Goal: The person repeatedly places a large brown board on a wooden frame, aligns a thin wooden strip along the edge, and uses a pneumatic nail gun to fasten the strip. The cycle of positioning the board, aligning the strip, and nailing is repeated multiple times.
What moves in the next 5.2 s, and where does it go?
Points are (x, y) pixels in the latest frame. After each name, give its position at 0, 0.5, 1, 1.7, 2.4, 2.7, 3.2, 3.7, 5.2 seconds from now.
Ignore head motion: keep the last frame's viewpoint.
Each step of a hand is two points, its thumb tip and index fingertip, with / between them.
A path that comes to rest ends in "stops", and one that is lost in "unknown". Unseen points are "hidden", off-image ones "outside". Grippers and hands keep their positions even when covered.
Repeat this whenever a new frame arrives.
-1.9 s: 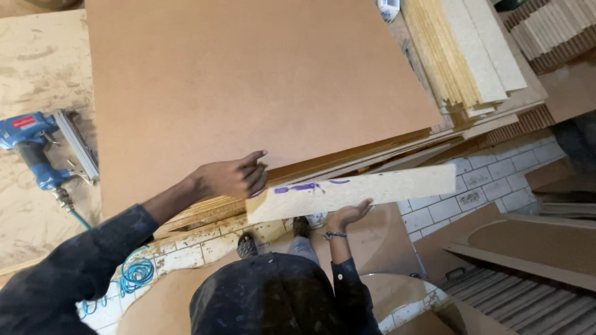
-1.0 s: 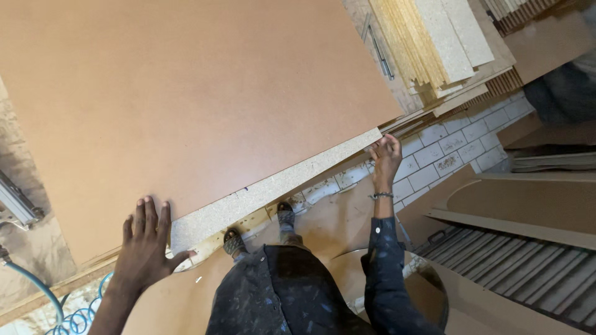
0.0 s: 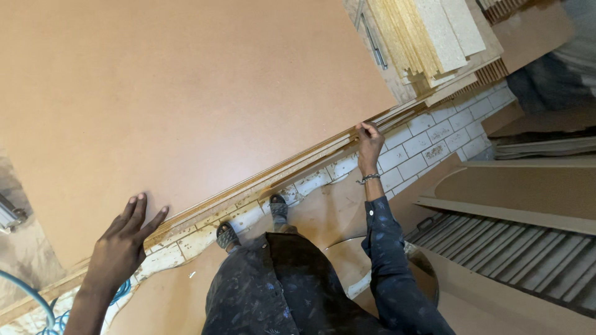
pale wooden strip with small purple marks: (261, 177) (262, 176) (250, 172) (255, 173) (244, 184) (243, 182) (259, 174) (262, 171) hidden
left hand: (138, 232)/(167, 205) (145, 235)/(167, 202) (129, 227)/(123, 225) (143, 224)/(139, 224) (125, 239)/(128, 236) (124, 237)/(123, 233) (171, 221)/(168, 218) (186, 208)/(192, 180) unknown
right hand: (356, 123)/(357, 124) (359, 118)/(358, 122) (352, 113)/(356, 109) (356, 116)/(357, 118) (356, 121)/(356, 122) (355, 121)/(355, 123) (367, 123)/(373, 118) (356, 125)/(353, 121) (150, 260)/(157, 224)

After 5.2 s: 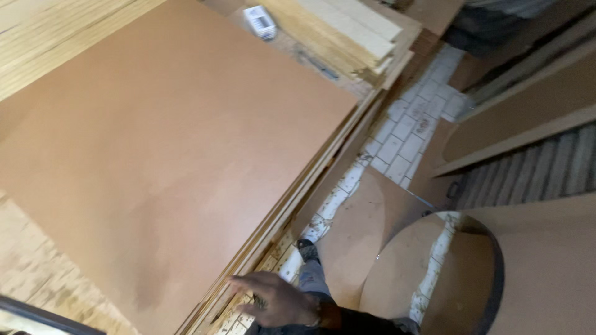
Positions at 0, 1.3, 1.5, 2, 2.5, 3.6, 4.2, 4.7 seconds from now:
pale wooden strip with small purple marks: hidden hidden hidden (291, 198) (285, 202) (280, 217) (282, 205) (286, 209)
blue pneumatic nail gun: hidden (274, 140) (237, 145) stops
right hand: (236, 310)/(229, 275) (267, 154)/(268, 146) (267, 155)/(261, 147) (345, 121)/(345, 124) (340, 120)/(342, 126) (337, 132)/(340, 132) (336, 133)/(339, 122) (342, 125)/(340, 124)

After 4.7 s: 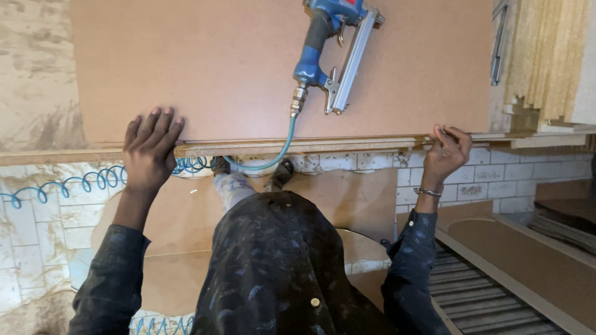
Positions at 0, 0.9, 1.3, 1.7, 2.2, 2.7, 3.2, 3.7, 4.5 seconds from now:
blue pneumatic nail gun: (328, 39) (338, 35) (373, 89) (451, 146) (375, 121) (226, 125) (234, 135) (291, 133) (385, 136)
left hand: (178, 135)/(181, 118) (225, 143)/(209, 112) (259, 137)/(256, 121) (257, 141)/(260, 128) (243, 148)/(247, 127) (201, 136)/(177, 116) (209, 144)/(201, 118) (204, 138)/(192, 111) (203, 142)/(199, 126)
right hand: (435, 130)/(436, 127) (288, 56)/(327, 11) (369, 116)/(372, 90) (473, 137)/(443, 155) (380, 118)/(370, 133) (220, 130)/(238, 143) (228, 144)/(254, 161) (280, 142)/(291, 139) (405, 124)/(373, 147)

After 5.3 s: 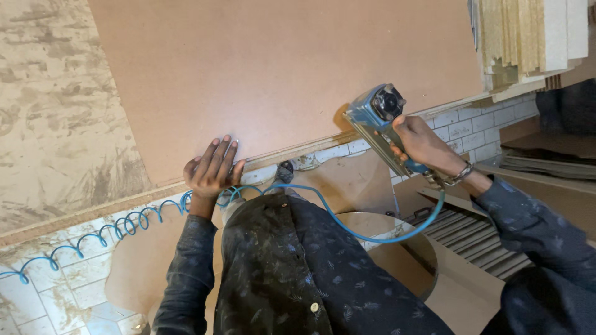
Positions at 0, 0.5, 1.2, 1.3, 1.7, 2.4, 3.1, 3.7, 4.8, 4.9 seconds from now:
large brown board: (284, 61) (284, 61) (284, 61) (284, 61) (284, 61) outside (283, 82) (257, 52) outside outside
blue pneumatic nail gun: (384, 126) (401, 117) outside outside outside stops
left hand: (240, 156)/(233, 142) (240, 155)/(233, 142) (249, 141)/(241, 117) (247, 141)/(241, 116) (69, 174)/(66, 159) (158, 95)/(145, 122) (226, 242)/(222, 270) (398, 269)/(394, 268) (160, 161)/(136, 146) (161, 164)/(136, 146)
right hand: (392, 114)/(382, 139) (416, 105)/(403, 133) (97, 33)/(109, 19) (41, 18)/(57, 7) outside (331, 164)/(325, 158) (403, 195)/(391, 162) (431, 162)/(418, 158) (450, 32)/(472, 20) (451, 28)/(467, 22)

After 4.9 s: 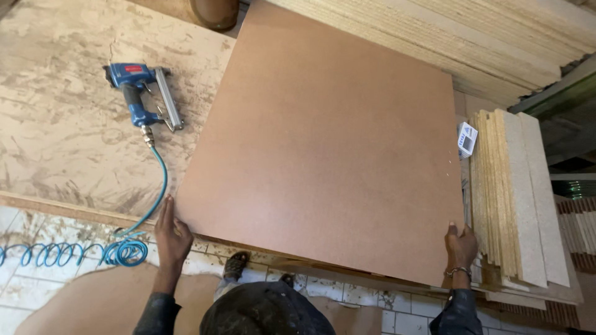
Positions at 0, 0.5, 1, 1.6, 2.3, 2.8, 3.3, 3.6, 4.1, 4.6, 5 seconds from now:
large brown board: (331, 140) (332, 136) (332, 137) (339, 140) (340, 139) (338, 144) (338, 144) (338, 144) (338, 144) (329, 167) (333, 176)
wooden strip with purple stripes and logo: (523, 195) (523, 195) (523, 195) (523, 195) (523, 195) (518, 196) (536, 186) (352, 178) (311, 249) (335, 307) (340, 285)
left hand: (179, 218)/(172, 197) (191, 233)/(168, 195) (192, 225)/(169, 193) (200, 181)/(174, 159) (212, 148)/(192, 144) (280, 243)/(287, 218) (283, 242)/(287, 218) (315, 235)/(326, 208) (300, 267)/(297, 224) (271, 245)/(281, 234) (269, 240)/(273, 236)
right hand: (450, 220)/(465, 222) (444, 209)/(459, 212) (443, 209)/(456, 209) (438, 202)/(450, 207) (441, 205)/(449, 211) (500, 245)/(523, 251) (554, 242)/(550, 240) (426, 228)/(422, 214) (346, 291)/(338, 278) (362, 325)/(362, 316) (359, 301)/(358, 295)

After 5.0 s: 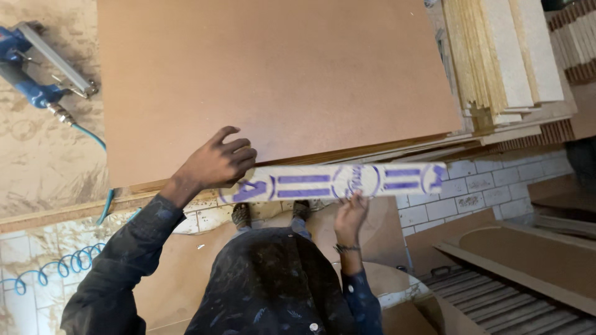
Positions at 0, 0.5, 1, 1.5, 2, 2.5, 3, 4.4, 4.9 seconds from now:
large brown board: (270, 65) (280, 74) stops
blue pneumatic nail gun: (26, 65) (26, 65) (26, 65) (26, 65) (26, 65) (26, 65) hidden (12, 57) (290, 110)
wooden strip with purple stripes and logo: (335, 181) (307, 169) (299, 171) (293, 174) (299, 173) (298, 172) (299, 167) hidden hidden
left hand: (245, 166)/(247, 160) (206, 191)/(206, 166) (186, 189)/(190, 168) (174, 186)/(190, 168) (180, 188)/(194, 168) (177, 189)/(196, 166) (173, 186)/(167, 181) (53, 81)/(45, 80) (295, 186)/(273, 161)
right hand: (359, 188)/(357, 183) (377, 175)/(379, 169) (405, 155)/(407, 154) (402, 152)/(405, 153) (402, 152)/(408, 153) (404, 151)/(408, 151) (405, 141)/(410, 140) (345, 166)/(343, 163) (278, 146)/(289, 116)

